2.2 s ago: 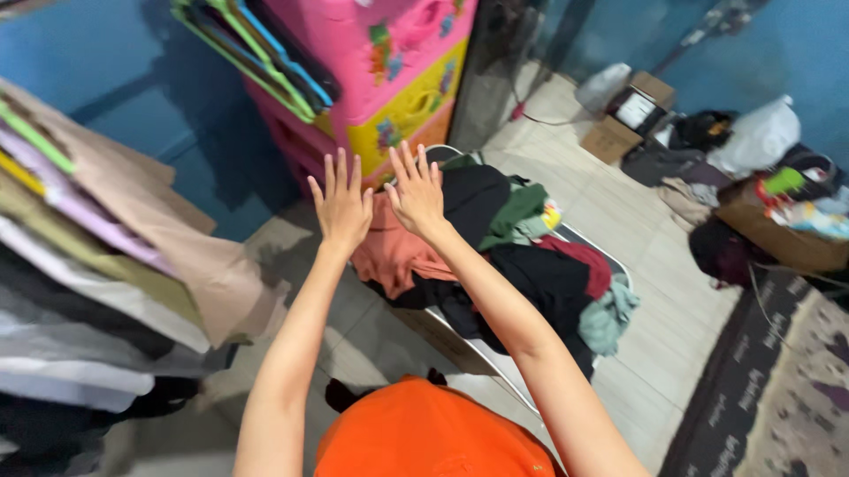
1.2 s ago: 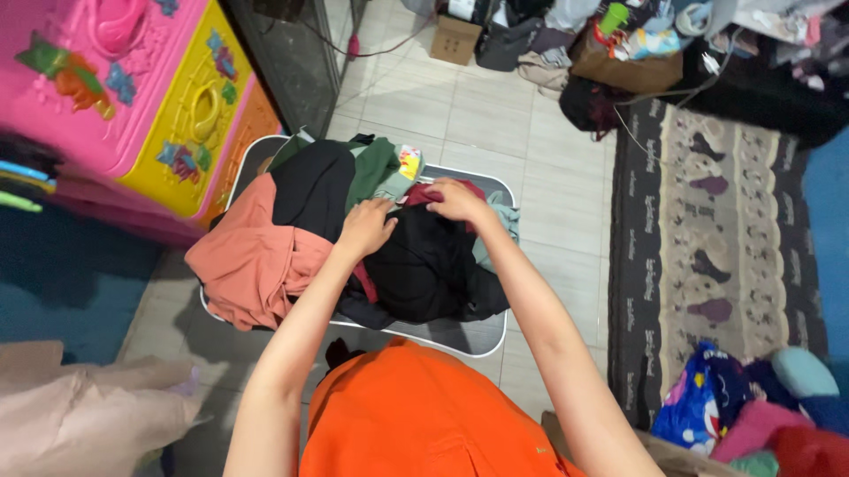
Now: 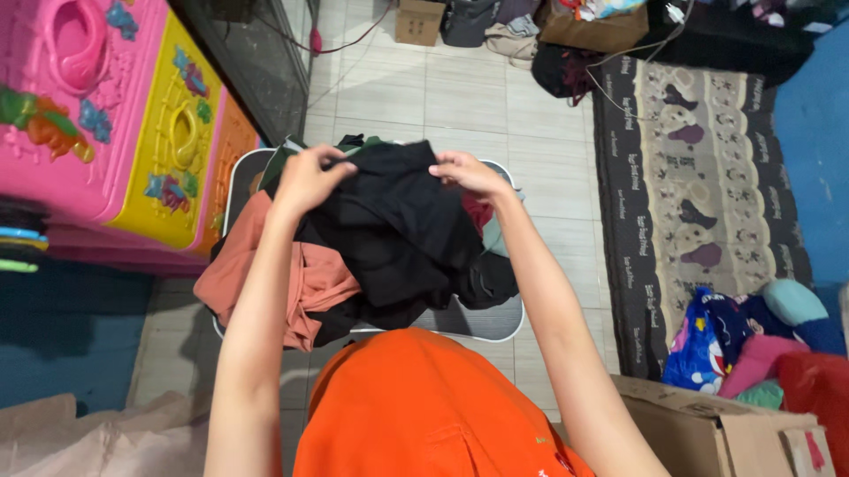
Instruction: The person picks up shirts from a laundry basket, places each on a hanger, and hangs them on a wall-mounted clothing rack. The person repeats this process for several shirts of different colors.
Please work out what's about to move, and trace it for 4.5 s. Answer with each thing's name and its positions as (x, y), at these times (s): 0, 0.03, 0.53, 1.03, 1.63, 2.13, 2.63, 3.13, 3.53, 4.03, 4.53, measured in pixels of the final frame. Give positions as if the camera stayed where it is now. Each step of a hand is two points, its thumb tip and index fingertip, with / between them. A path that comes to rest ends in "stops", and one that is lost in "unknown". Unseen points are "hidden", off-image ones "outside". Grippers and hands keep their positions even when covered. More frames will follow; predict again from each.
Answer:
black LOW N' SLOW t-shirt: (391, 225) (385, 222) (362, 224) (350, 252) (353, 240) (362, 231) (377, 182) (373, 174) (376, 204) (371, 276) (354, 280)
left hand: (349, 171)/(339, 158) (339, 165)/(328, 152) (322, 181)/(336, 157) (322, 219)/(320, 219) (335, 213)/(334, 180) (396, 224)/(386, 182) (314, 149)/(319, 132) (196, 106)/(228, 95) (292, 175)/(277, 160) (187, 218)/(203, 209) (234, 254)/(242, 246)
right hand: (436, 176)/(430, 171) (430, 172)/(425, 166) (376, 249)/(359, 238) (376, 232)/(359, 222) (376, 163)/(374, 160) (434, 112)/(432, 108) (546, 21)/(547, 19) (548, 58)/(562, 49) (504, 97)/(502, 89) (587, 180)/(581, 167) (507, 200)/(503, 193)

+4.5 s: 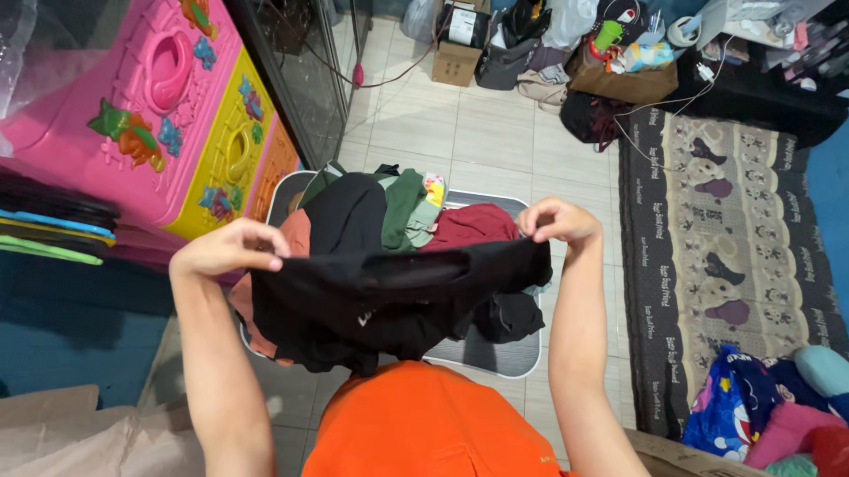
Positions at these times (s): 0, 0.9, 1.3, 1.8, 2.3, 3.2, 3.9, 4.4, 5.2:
black LOW N' SLOW t-shirt: (385, 302) (393, 276) (383, 274) stops
light green plastic hanger: (50, 249) (50, 249) (50, 249) (50, 249) outside outside outside (154, 277) (329, 205)
left hand: (274, 268)/(282, 261) (377, 256)/(360, 222) (345, 249)/(318, 214) (74, 278)/(2, 264) outside outside outside (120, 289)/(92, 272) (277, 210)/(279, 194)
right hand: (534, 238)/(530, 231) (422, 245)/(433, 211) (382, 244)/(388, 200) (167, 271)/(132, 234) (49, 261)/(5, 235) (48, 288)/outside (69, 301)/(46, 287) (302, 224)/(297, 217) (449, 203)/(445, 199)

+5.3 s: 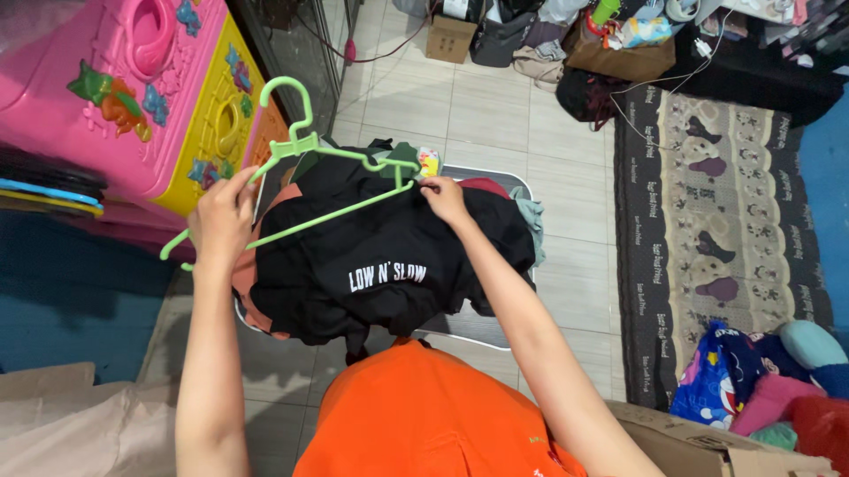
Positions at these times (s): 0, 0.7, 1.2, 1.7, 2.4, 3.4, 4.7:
black LOW N' SLOW t-shirt: (385, 258) (387, 259) (398, 249) (396, 252) (379, 255) (374, 259) (379, 239)
light green plastic hanger: (300, 179) (300, 184) (375, 157) (402, 162) (389, 156) (405, 165) (368, 138)
left hand: (251, 187)/(254, 171) (252, 191)/(256, 175) (338, 169)/(345, 157) (369, 174)/(375, 156) (367, 209)/(357, 216) (325, 203)/(335, 180) (319, 170)/(313, 164)
right hand: (422, 188)/(421, 181) (427, 196)/(416, 171) (432, 184)/(422, 159) (425, 165)/(427, 165) (408, 153)/(406, 154) (417, 177)/(414, 176) (446, 163)/(444, 157)

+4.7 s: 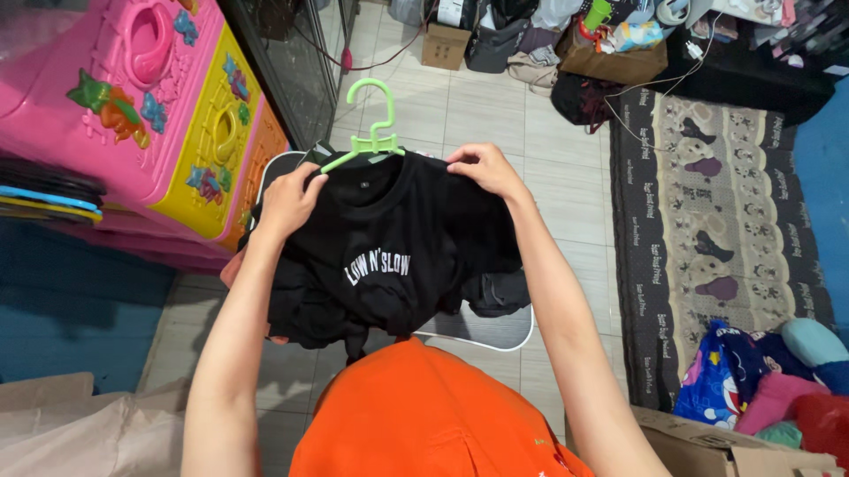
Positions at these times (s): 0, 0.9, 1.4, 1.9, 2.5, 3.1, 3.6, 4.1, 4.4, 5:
black LOW N' SLOW t-shirt: (385, 245) (385, 244) (388, 239) (342, 218) outside outside outside outside outside outside
light green plastic hanger: (371, 146) (356, 143) (379, 129) (327, 76) outside outside outside outside outside outside
left hand: (324, 178)/(318, 172) (317, 169)/(310, 165) (293, 181)/(266, 157) (296, 241)/(283, 219) outside outside outside outside outside outside
right hand: (450, 169)/(447, 163) (463, 161)/(461, 154) (428, 153)/(428, 142) (384, 118)/(387, 103) outside outside (109, 312)/(129, 302) (145, 356)/(135, 339) (141, 286)/(136, 279) outside

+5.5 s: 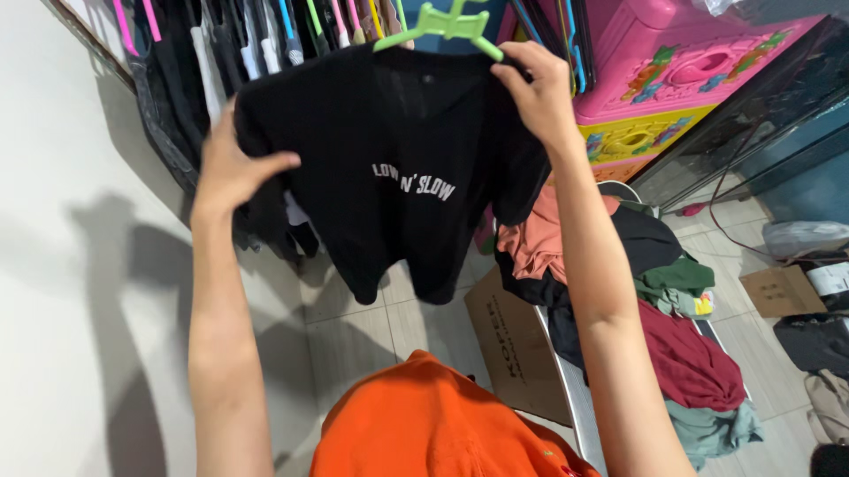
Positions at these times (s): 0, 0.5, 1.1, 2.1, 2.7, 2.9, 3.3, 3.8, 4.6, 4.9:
black LOW N' SLOW t-shirt: (398, 170) (394, 176) (421, 214) (533, 220) (443, 106) (426, 79) (409, 75) (400, 88) (431, 164) (431, 164)
light green plastic hanger: (447, 29) (461, 54) (471, 127) (585, 73) outside outside outside outside stops
left hand: (295, 157)/(246, 94) (249, 130)/(239, 102) (393, 142)/(390, 126) (530, 69)/(516, 43) (441, 13)/outside (404, 17)/outside (391, 48)/outside (385, 53)/(374, 6) (428, 81)/(422, 42) (516, 160)/(522, 125)
right hand: (495, 67)/(501, 48) (503, 88)/(507, 73) (549, 195)/(550, 169) (610, 202)/(622, 183) (478, 96)/(485, 80) (449, 72)/(456, 57) (420, 60)/(424, 46) (409, 73)/(416, 60) (434, 120)/(449, 79) (521, 181)/(546, 150)

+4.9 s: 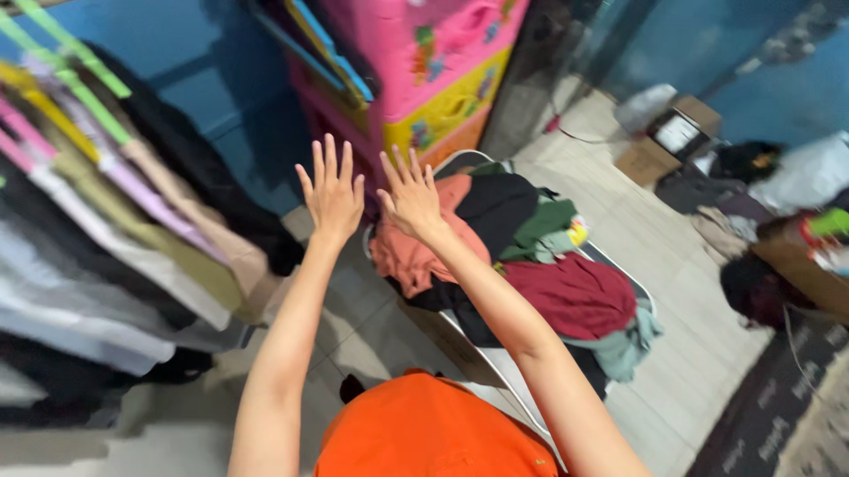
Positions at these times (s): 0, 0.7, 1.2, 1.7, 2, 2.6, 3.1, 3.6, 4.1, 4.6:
maroon t-shirt: (573, 295) (573, 295) (578, 309) (591, 306) (635, 273) (535, 235) (532, 227) (563, 217) (537, 244) (555, 253)
left hand: (361, 178)/(346, 143) (532, 234)/(537, 203) (564, 289)/(568, 277) (559, 284)/(558, 278) (583, 228)/(582, 232) (516, 237)/(515, 218) (519, 283)/(527, 279) (441, 130)/(451, 135) (470, 210)/(462, 170) (497, 275)/(499, 267)
right hand: (379, 193)/(384, 153) (547, 238)/(568, 210) (600, 300)/(614, 284) (651, 298)/(649, 296) (714, 274)/(710, 268) (568, 297)/(566, 286) (585, 294)/(580, 291) (727, 287)/(717, 282) (573, 285)/(566, 284) (526, 256)/(499, 258)

